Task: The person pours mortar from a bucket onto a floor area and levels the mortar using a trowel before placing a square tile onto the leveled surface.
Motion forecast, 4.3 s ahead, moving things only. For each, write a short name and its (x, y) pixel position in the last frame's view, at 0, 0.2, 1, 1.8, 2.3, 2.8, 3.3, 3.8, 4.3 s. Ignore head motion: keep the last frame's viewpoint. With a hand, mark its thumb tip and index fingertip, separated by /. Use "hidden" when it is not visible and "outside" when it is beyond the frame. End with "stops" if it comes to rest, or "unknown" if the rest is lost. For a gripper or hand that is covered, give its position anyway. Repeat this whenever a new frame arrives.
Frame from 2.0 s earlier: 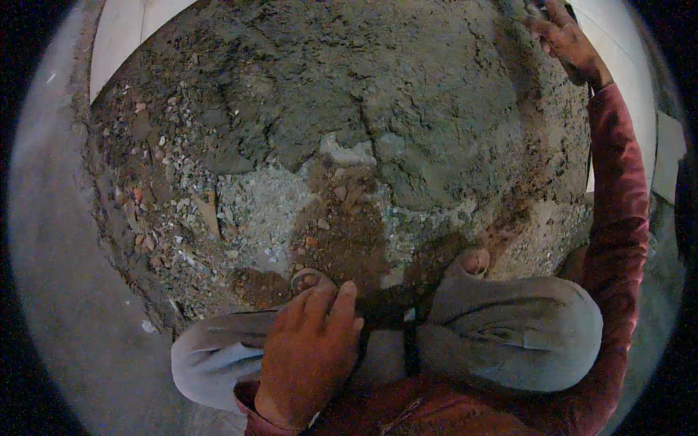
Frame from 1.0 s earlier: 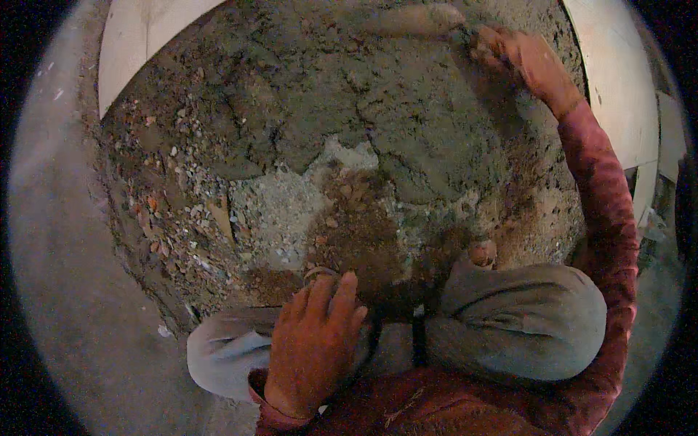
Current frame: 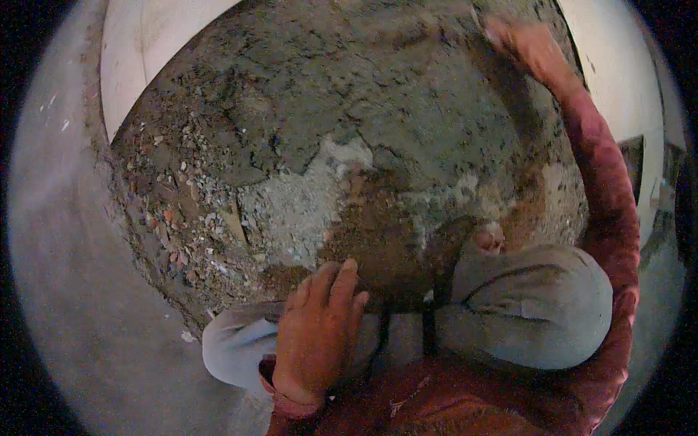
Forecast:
steel trowel with wooden handle: (464, 24) (472, 42) (498, 126) (560, 150) (581, 173) (593, 177) (561, 138) (543, 106) (569, 56)
left hand: (359, 300)/(348, 267) (364, 296)/(353, 264) (392, 281)/(385, 256) (373, 264)/(368, 238) (370, 263)/(363, 237) (370, 266)/(363, 242) (368, 268)/(361, 244) (363, 270)/(356, 248) (280, 406)/(262, 383)
right hand: (505, 31)/(490, 16) (493, 41)/(487, 27) (527, 161)/(519, 137) (550, 183)/(555, 167) (574, 191)/(577, 180) (594, 191)/(581, 192) (564, 151)/(552, 160) (562, 140)/(565, 125) (577, 80)/(570, 67)

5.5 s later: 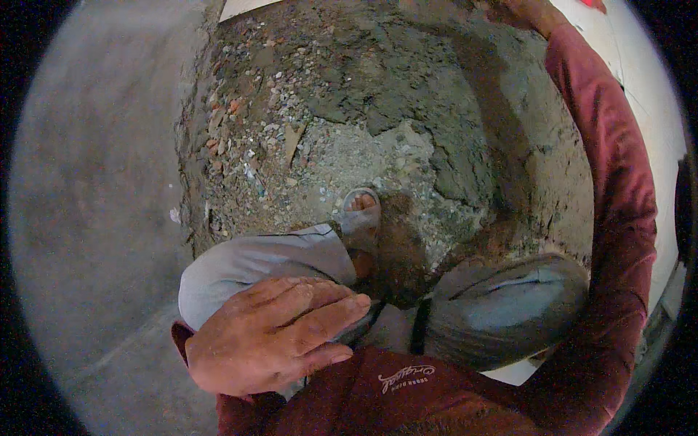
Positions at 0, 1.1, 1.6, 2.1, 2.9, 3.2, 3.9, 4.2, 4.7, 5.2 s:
steel trowel with wooden handle: (464, 7) (556, 118) (627, 129) (603, 74) (602, 130) (601, 240) (633, 287) (621, 286) (595, 285) (600, 283)
left hand: (334, 376)/(349, 320) (370, 201)/(407, 172) (457, 159)/(491, 150) (342, 153)/(360, 129) (362, 148)/(355, 121) (355, 131)/(349, 110) (355, 122)/(361, 99) (358, 120)/(361, 100) (441, 130)/(448, 109) (431, 124)/(428, 105)
right hand: (479, 11)/outside (565, 135)/(553, 128) (610, 150)/(621, 150) (604, 73)/(597, 76) (603, 139)/(594, 136) (589, 250)/(586, 247) (626, 302)/(624, 306) (629, 291)/(629, 295) (584, 311)/(591, 307) (597, 278)/(590, 281)

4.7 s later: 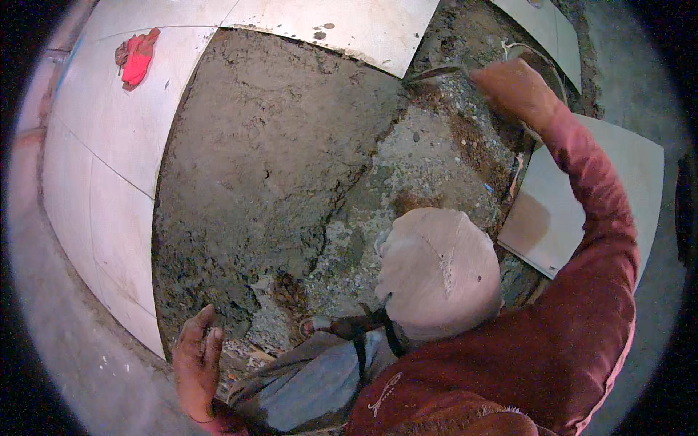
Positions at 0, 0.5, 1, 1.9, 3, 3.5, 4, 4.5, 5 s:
steel trowel with wooden handle: (456, 72) (466, 49) (435, 118) (210, 53) (242, 59) (255, 36) (252, 47) (269, 13) (399, 60)
left hand: (214, 333)/(207, 313) (212, 334)/(207, 319) (216, 341)/(203, 319) (277, 270)/(265, 243) (339, 314)/(326, 301) (336, 318)/(323, 303) (332, 317)/(319, 301) (325, 326)/(311, 310) (319, 323)/(307, 306)
right hand: (488, 92)/(485, 79) (459, 54)/(462, 62) (449, 114)/(441, 117) (222, 57)/(214, 43) (254, 64)/(251, 52) (254, 45)/(268, 34) (255, 54)/(273, 50) (253, 12)/(264, 13) (422, 51)/(414, 48)

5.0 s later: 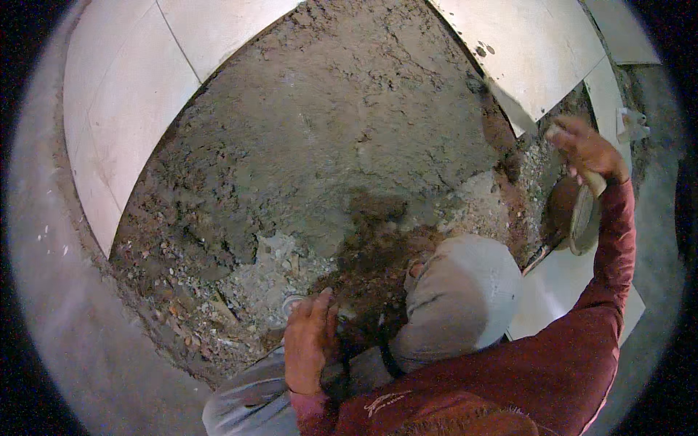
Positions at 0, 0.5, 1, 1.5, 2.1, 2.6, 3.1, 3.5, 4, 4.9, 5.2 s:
steel trowel with wooden handle: (532, 125) (393, 5) (350, 3) outside (489, 44) (531, 119) (501, 165) (536, 216) (517, 207) (477, 194) (455, 153)
left hand: (332, 315)/(328, 294) (344, 326)/(335, 306) (339, 327)/(331, 309) (336, 328)/(325, 312) (354, 321)/(349, 302) (391, 311)/(393, 283) (417, 319)/(414, 296) (388, 318)/(391, 294) (376, 320)/(384, 294) (399, 323)/(396, 299) (394, 327)/(392, 301)
right hand: (557, 135)/(546, 125) (408, 2)/(412, 9) outside outside (480, 40)/(483, 13) (519, 143)/(526, 128) (506, 170)/(512, 150) (519, 214)/(511, 219) (505, 203)/(499, 209) (504, 212)/(492, 217) (504, 163)/(493, 166)

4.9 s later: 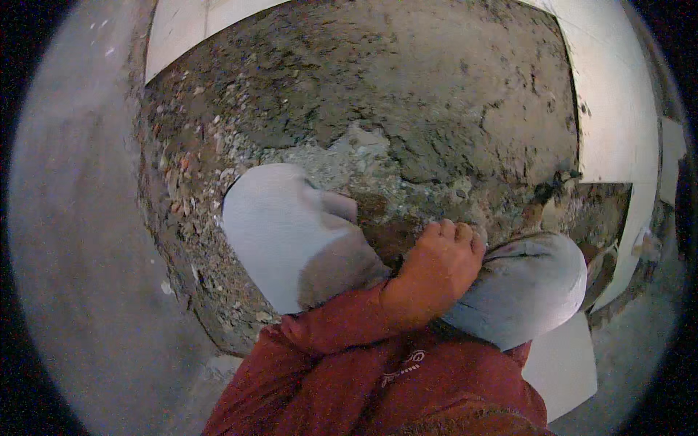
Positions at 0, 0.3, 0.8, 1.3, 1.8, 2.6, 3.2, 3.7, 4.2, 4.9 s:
steel trowel with wooden handle: (556, 187) (572, 139) outside (536, 39) (435, 23) (489, 31) (571, 199) (526, 257) (545, 331) (545, 331)
large square cream tile: (564, 365) (564, 365) (564, 365) (564, 365) (564, 365) (564, 365) (564, 365) (564, 365) (576, 403) (562, 404)
left hand: (463, 260)/(471, 236) (459, 261)/(468, 235) (436, 256)/(451, 226) (424, 248)/(440, 216) (413, 257)/(432, 224) (402, 275)/(420, 247) (396, 265)/(404, 244) (449, 222)/(478, 215) (624, 236)/(623, 232) (612, 340)/(611, 344)
right hand: (548, 230)/(537, 229) (578, 180)/(566, 181) (497, 29)/(501, 21) (550, 50)/(543, 62) (450, 23)/(442, 36) (499, 41)/(505, 54) (560, 220)/(569, 222) (502, 265)/(508, 263) (527, 420)/(528, 426) (528, 424)/(522, 429)

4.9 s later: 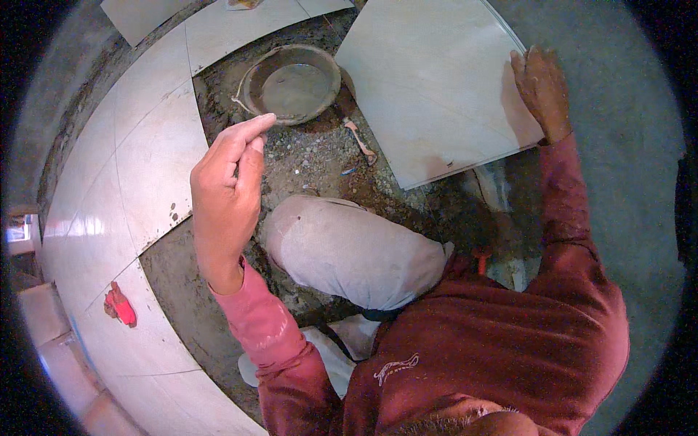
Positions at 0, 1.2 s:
large square cream tile: (434, 87) (491, 65)
left hand: (256, 143)/(267, 122) (392, 69)/(388, 54)
right hand: (514, 55)/(527, 55) (521, 94)/(542, 90)

